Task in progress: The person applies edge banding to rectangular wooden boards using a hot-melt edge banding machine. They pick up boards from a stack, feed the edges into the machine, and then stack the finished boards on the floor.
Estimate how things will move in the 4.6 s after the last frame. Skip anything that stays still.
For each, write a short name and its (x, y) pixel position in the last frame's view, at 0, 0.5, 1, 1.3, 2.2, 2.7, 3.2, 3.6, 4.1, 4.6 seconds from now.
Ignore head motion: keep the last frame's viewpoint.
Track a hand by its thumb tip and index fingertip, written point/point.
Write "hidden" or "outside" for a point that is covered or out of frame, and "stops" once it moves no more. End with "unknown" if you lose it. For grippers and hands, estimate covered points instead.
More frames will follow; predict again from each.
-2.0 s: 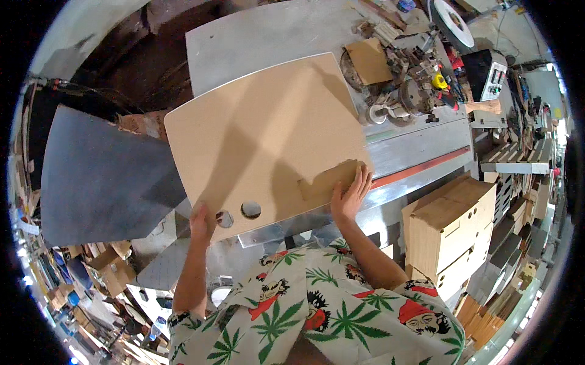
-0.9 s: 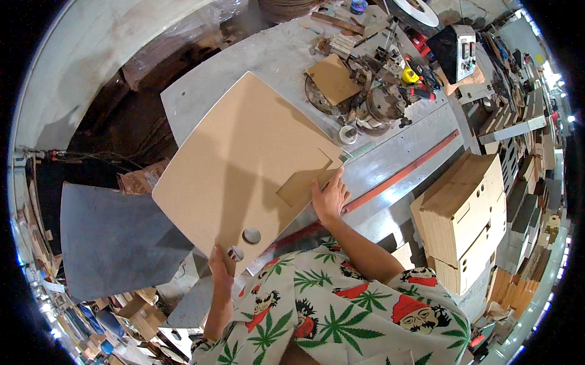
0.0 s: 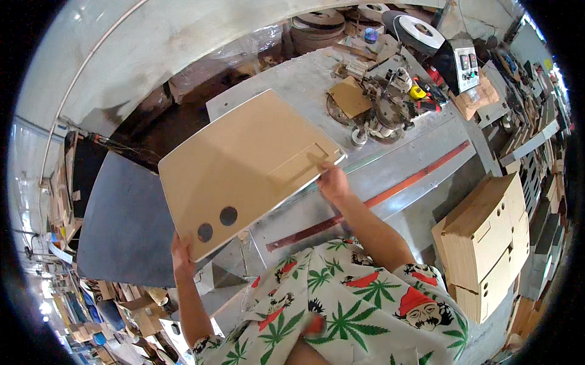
MDF board with two holes and white edge banding: (245, 172) (284, 228) (361, 267) (406, 267) (395, 198) (374, 162) (480, 138) (490, 137) (485, 132) (494, 133)
left hand: (189, 232)/(188, 225) (206, 291)/(206, 279) (271, 341)/(259, 321) (302, 336)/(299, 324) (225, 241)/(275, 209) (249, 188)/(265, 187) (162, 144)/(230, 123) (98, 172)/(201, 115) (105, 172)/(191, 106) (157, 177)/(203, 126)
right hand: (322, 165)/(319, 160) (372, 223)/(372, 210) (429, 265)/(429, 251) (469, 254)/(466, 243) (461, 148)/(465, 123) (438, 100)/(449, 85) unknown

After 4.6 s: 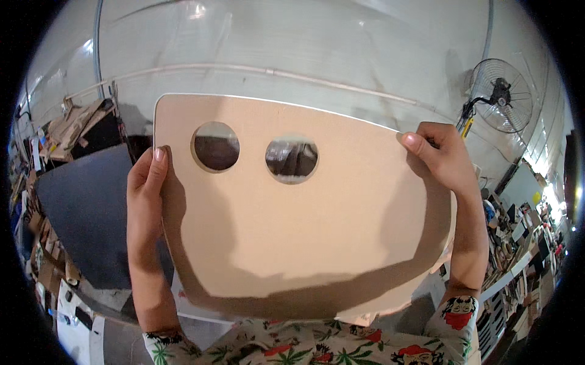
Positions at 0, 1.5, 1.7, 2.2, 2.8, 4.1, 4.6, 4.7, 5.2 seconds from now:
MDF board with two holes and white edge banding: (302, 212) (290, 283) (303, 277) (320, 260) (319, 264) (303, 273) stops
left hand: (157, 154)/(176, 156) (159, 239)/(163, 244) (222, 255)/(216, 257) (323, 263)/(300, 266) (312, 266)/(286, 268) (275, 250)/(260, 232) (280, 250)/(265, 234) (281, 249)/(267, 234) (276, 249)/(261, 233)
right hand: (399, 138)/(417, 159) (376, 201)/(371, 180) (336, 211)/(336, 201) (322, 223)/(321, 220) (319, 222)/(317, 218) (400, 227)/(417, 218) stops

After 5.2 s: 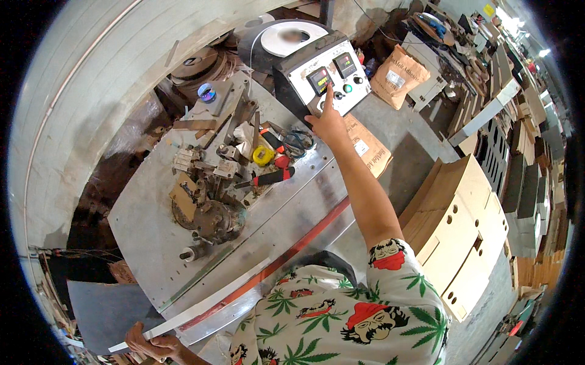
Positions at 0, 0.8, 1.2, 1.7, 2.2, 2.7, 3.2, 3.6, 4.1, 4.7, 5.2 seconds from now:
MDF board with two holes and white edge banding: (197, 308) (194, 309) (193, 309) (193, 308) (194, 309) (170, 325) (206, 304) (213, 320) (231, 357) outside outside
left hand: (149, 338)/(135, 324) (148, 336)/(134, 321) (147, 336)/(132, 321) (148, 336)/(134, 321) (148, 336)/(134, 322) (157, 336)/(144, 324) (162, 346)/(160, 328) outside outside outside unknown
right hand: (309, 119)/(335, 88) (313, 117)/(336, 86) (313, 117)/(336, 86) (310, 118)/(332, 89) (313, 120)/(334, 89) (306, 133)/(307, 124) (268, 241)/(261, 229) (276, 239)/(265, 225) (244, 333)/(227, 319) outside/(211, 362) outside

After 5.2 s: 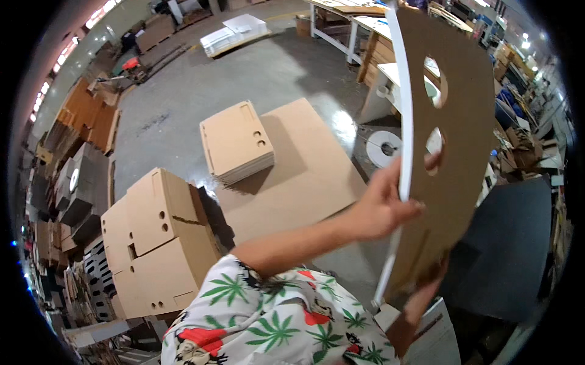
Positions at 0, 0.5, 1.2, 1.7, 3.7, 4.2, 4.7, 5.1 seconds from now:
MDF board with two holes and white edge banding: (441, 160) (378, 54) (401, 33) (400, 36) (293, 123) (294, 127) stops
left hand: (418, 207)/(429, 151) (303, 132)/(292, 110) (375, 61)/(371, 61) (374, 58)/(370, 61) (276, 143)/(276, 148) (281, 148)/(277, 152) (281, 148)/(270, 154) (284, 152)/(272, 156)
right hand: (442, 258)/(439, 242) (410, 142)/(391, 125) (476, 98)/(466, 94) (476, 87)/(475, 89) (326, 125)/(328, 130) (323, 133)/(329, 136) stops

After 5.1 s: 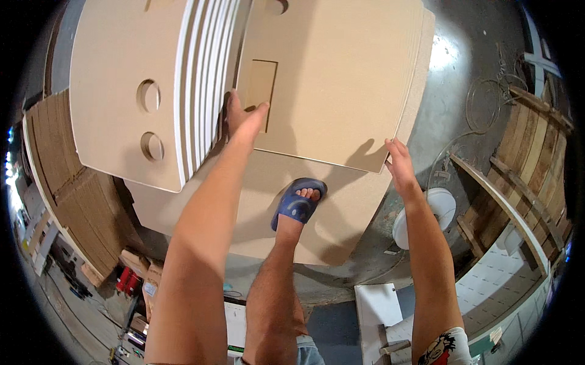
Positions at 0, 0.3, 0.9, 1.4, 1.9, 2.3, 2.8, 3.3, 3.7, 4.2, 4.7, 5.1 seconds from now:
left hand: (265, 107)/(232, 93) (267, 109)/(234, 90) (271, 111)/(237, 91) (268, 114)/(237, 91) (266, 161)/(248, 136) (263, 257)/(257, 249) (268, 323)/(271, 319) (237, 343)/(240, 336) (214, 341)/(217, 336) (187, 329)/(189, 326) (185, 337)/(185, 338) (181, 339)/(179, 333)
right hand: (389, 140)/(387, 138) (393, 137)/(393, 136) (394, 139)/(395, 138) (392, 138)/(395, 138) (369, 175)/(380, 164) (335, 269)/(341, 260) (356, 309)/(361, 301) (338, 310)/(339, 301) (292, 322)/(292, 321) (131, 276)/(130, 266) (104, 269)/(100, 266) (107, 265)/(105, 263)

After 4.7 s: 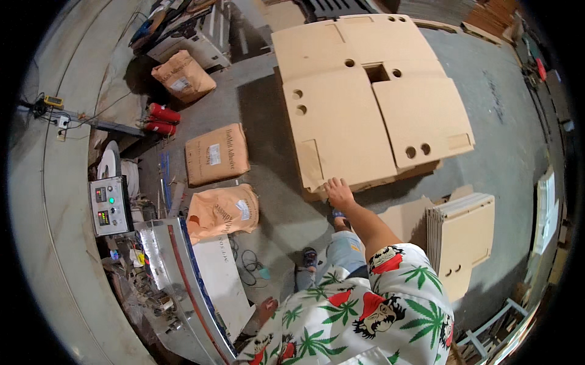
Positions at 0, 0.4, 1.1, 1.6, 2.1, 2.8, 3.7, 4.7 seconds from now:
plain MDF board with two holes: (340, 128) (338, 124) (332, 151) (299, 182) (268, 174) (208, 233) (233, 267) (229, 279)
left hand: (270, 296)/(273, 299) (292, 303)/(297, 298) (316, 261)/(310, 256) (317, 213)/(322, 209) (256, 247)/(248, 229) (171, 320)/(169, 313) (249, 354)/(239, 341) (258, 331)/(264, 331)
right hand: (333, 194)/(331, 185) (318, 184)/(317, 179) (307, 216)/(299, 195) (271, 221)/(263, 209) (337, 154)/(342, 156) (309, 189)/(300, 188) (258, 199)/(274, 190) (246, 226)/(266, 218)

